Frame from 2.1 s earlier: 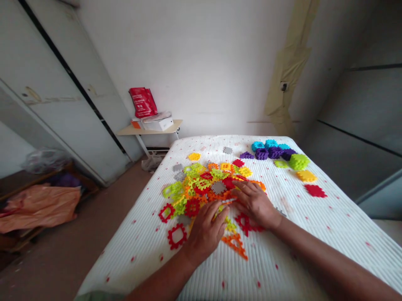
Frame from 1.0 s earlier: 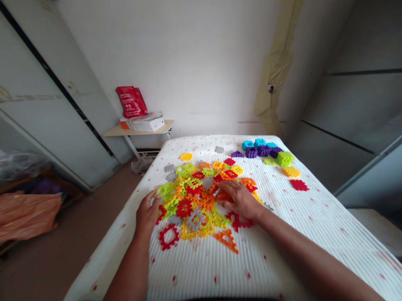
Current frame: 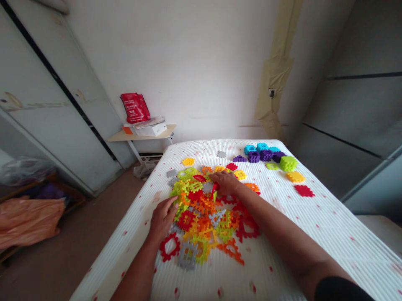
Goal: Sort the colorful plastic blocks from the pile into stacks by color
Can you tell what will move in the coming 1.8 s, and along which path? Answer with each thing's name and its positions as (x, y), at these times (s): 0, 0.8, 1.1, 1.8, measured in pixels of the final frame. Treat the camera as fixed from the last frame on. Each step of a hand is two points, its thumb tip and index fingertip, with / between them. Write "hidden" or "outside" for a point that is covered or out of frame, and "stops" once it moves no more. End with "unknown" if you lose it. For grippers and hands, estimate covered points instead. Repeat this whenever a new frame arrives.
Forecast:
right hand: (219, 194)/(208, 177) (232, 166)/(230, 163) (214, 191)/(209, 175) (218, 185)/(219, 179)

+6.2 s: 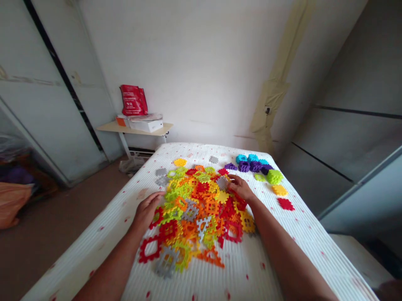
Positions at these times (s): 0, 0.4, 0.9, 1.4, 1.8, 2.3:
left hand: (162, 196)/(165, 194) (162, 196)/(165, 194) (154, 195)/(158, 194) (158, 196)/(161, 195) (177, 172)/(176, 170) (182, 171)/(181, 167)
right hand: (227, 182)/(227, 175) (210, 202)/(205, 191) (242, 183)/(240, 180) (227, 200)/(224, 191) (245, 191)/(242, 189) (247, 190)/(242, 191)

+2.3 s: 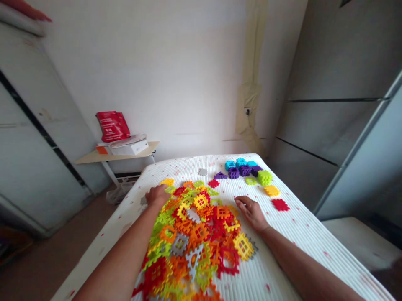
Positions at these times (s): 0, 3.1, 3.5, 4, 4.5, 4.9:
lime green plastic tile: (170, 190) (250, 180) stops
right hand: (238, 202)/(234, 202) (251, 184)/(253, 182) (249, 183)/(252, 182) (246, 198)/(247, 203) stops

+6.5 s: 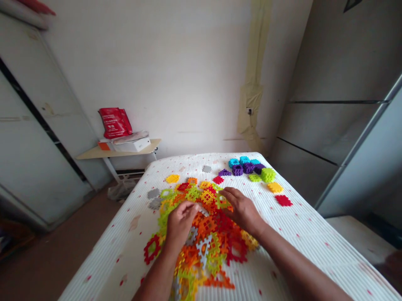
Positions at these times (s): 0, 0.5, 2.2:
lime green plastic tile: (222, 201) (246, 194) hidden
left hand: (198, 206)/(197, 208) (127, 213)/(126, 214) (136, 213)/(133, 213)
right hand: (227, 208)/(219, 192) (252, 200)/(248, 189) unknown

